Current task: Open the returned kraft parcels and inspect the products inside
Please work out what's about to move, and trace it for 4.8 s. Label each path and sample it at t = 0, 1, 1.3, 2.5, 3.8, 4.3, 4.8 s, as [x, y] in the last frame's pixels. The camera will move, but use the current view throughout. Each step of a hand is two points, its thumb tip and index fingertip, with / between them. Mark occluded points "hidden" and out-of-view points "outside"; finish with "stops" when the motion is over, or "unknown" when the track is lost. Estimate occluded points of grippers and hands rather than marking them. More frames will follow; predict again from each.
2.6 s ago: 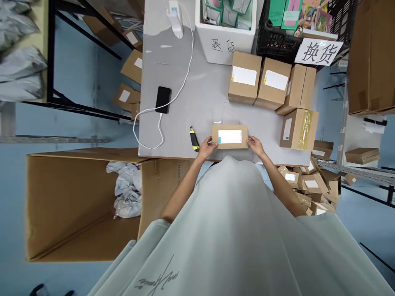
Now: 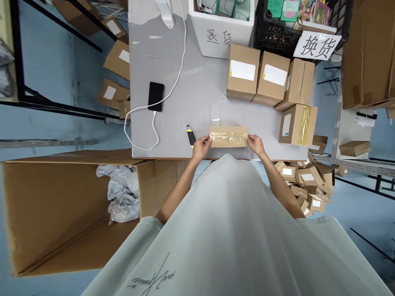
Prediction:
black and yellow utility knife: [191, 136] [191, 136] [191, 136] [196, 131] [222, 137] [220, 133] [227, 132]
left hand: [212, 139]/[211, 137] [212, 140]/[212, 135] [214, 139]/[212, 131] [202, 136]/[198, 133] [211, 141]/[212, 127] [212, 140]/[212, 127] [214, 137]/[210, 126]
right hand: [243, 137]/[244, 138] [243, 134]/[243, 135] [242, 132]/[243, 132] [242, 138]/[245, 134] [223, 140]/[222, 134] [218, 134]/[220, 133] [230, 133]/[228, 133]

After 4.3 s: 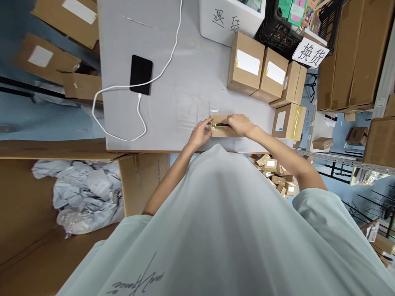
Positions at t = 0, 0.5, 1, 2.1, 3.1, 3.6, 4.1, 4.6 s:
black and yellow utility knife: [225, 125] [230, 125] [255, 127] [251, 135] [247, 134] [245, 133] [246, 132] [246, 137]
left hand: [212, 132]/[212, 118] [215, 129]/[209, 118] [212, 130]/[210, 119] [233, 137]/[234, 130] [229, 128]/[229, 117] [231, 129]/[230, 118] [232, 129]/[231, 119] [232, 130]/[231, 121]
right hand: [223, 126]/[223, 126] [234, 126]/[230, 126] [257, 129]/[251, 127] [253, 137]/[245, 135] [250, 135]/[243, 129] [248, 134]/[242, 128] [248, 133]/[242, 128] [249, 139]/[244, 133]

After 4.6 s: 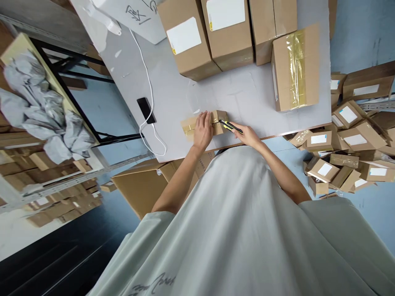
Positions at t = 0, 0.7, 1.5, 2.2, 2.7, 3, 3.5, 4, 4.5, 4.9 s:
black and yellow utility knife: [231, 127] [231, 127] [239, 133] [191, 104] [212, 104] [226, 123] [226, 124] [223, 121] [221, 120] [225, 128]
left hand: [212, 125]/[210, 114] [220, 135]/[218, 123] [210, 129]/[203, 115] [205, 138]/[208, 145] [207, 130]/[206, 132] [210, 124]/[208, 109] [209, 121]/[205, 108] [209, 120]/[205, 110] [210, 121]/[207, 112] [207, 121]/[207, 113]
right hand: [231, 130]/[229, 123] [230, 129]/[228, 123] [237, 135]/[241, 136] [199, 109]/[203, 107] [212, 107]/[217, 108] [223, 123]/[230, 125] [222, 127]/[228, 128] [220, 122]/[225, 126] [217, 120]/[224, 125] [227, 131]/[229, 134]

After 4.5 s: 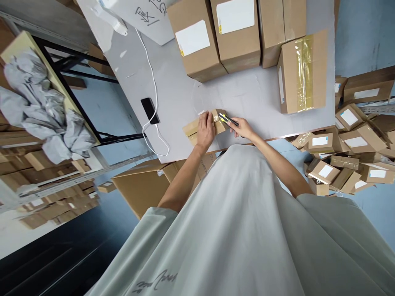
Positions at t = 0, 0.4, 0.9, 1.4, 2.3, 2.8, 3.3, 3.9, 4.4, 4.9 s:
black and yellow utility knife: [228, 121] [232, 129] [231, 129] [231, 132] [234, 132] [239, 143] [255, 114] [244, 125] stops
left hand: [215, 122]/[212, 113] [212, 122]/[212, 114] [222, 135]/[217, 128] [220, 140]/[217, 132] [222, 140]/[218, 132] [221, 139]/[220, 135] [207, 141]/[207, 134] [204, 145]/[207, 148] [209, 142]/[211, 133] [200, 141]/[202, 135]
right hand: [223, 121]/[229, 126] [232, 132]/[234, 135] [233, 132]/[232, 135] [233, 135]/[234, 138] [234, 135]/[236, 137] [240, 144]/[240, 146] [261, 123]/[262, 113] [219, 108]/[220, 101] [216, 116]/[218, 109] [216, 135]/[222, 135]

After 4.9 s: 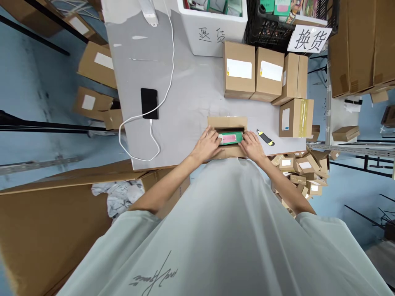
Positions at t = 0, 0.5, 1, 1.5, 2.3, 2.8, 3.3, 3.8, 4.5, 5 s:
small taped kraft parcel: [228, 137] [228, 137] [229, 135] [231, 134] [229, 133] [229, 133] [228, 137] [229, 137] [265, 122] [273, 120]
green and pink product box: [230, 138] [230, 138] [230, 138] [230, 136] [235, 140] [225, 140] [180, 133] [187, 133] [197, 133] [197, 133]
left hand: [222, 147]/[222, 142] [217, 153]/[215, 127] [214, 150]/[216, 127] [216, 149]/[217, 126] [226, 151]/[219, 135] [223, 154]/[213, 138] [188, 149]/[174, 142] unknown
right hand: [240, 143]/[240, 144] [242, 143]/[240, 137] [239, 137]/[234, 132] [244, 141]/[239, 129] [258, 133]/[249, 123] [245, 135]/[236, 117] [244, 129]/[244, 117] [244, 142]/[251, 136] [273, 137]/[275, 132] [276, 137]/[275, 129]

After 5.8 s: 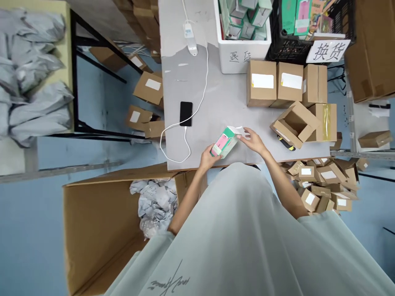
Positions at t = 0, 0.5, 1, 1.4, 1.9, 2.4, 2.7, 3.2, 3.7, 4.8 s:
green and pink product box: [225, 142] [232, 149] [236, 148] [242, 144] [244, 144] [241, 146] [238, 147] [223, 135] [230, 136] [230, 136]
pale green bottle: hidden hidden hidden hidden hidden hidden [255, 140] [266, 127] [258, 134] [258, 133]
left hand: [221, 155]/[217, 144] [220, 159]/[223, 143] [231, 160]/[227, 145] [233, 158]/[230, 143] [235, 157]/[233, 143] [229, 156]/[232, 141] [229, 159]/[231, 145] [219, 150]/[213, 139] [250, 146]/[243, 130] [243, 140]/[256, 151]
right hand: [238, 136]/[240, 129] [244, 148]/[244, 138] [256, 139]/[258, 126] [259, 143]/[251, 141] [260, 139]/[256, 143] [254, 147]/[249, 139] [256, 144]/[252, 134] [281, 121]/[277, 119] [274, 122]/[270, 125] [276, 115]/[270, 117]

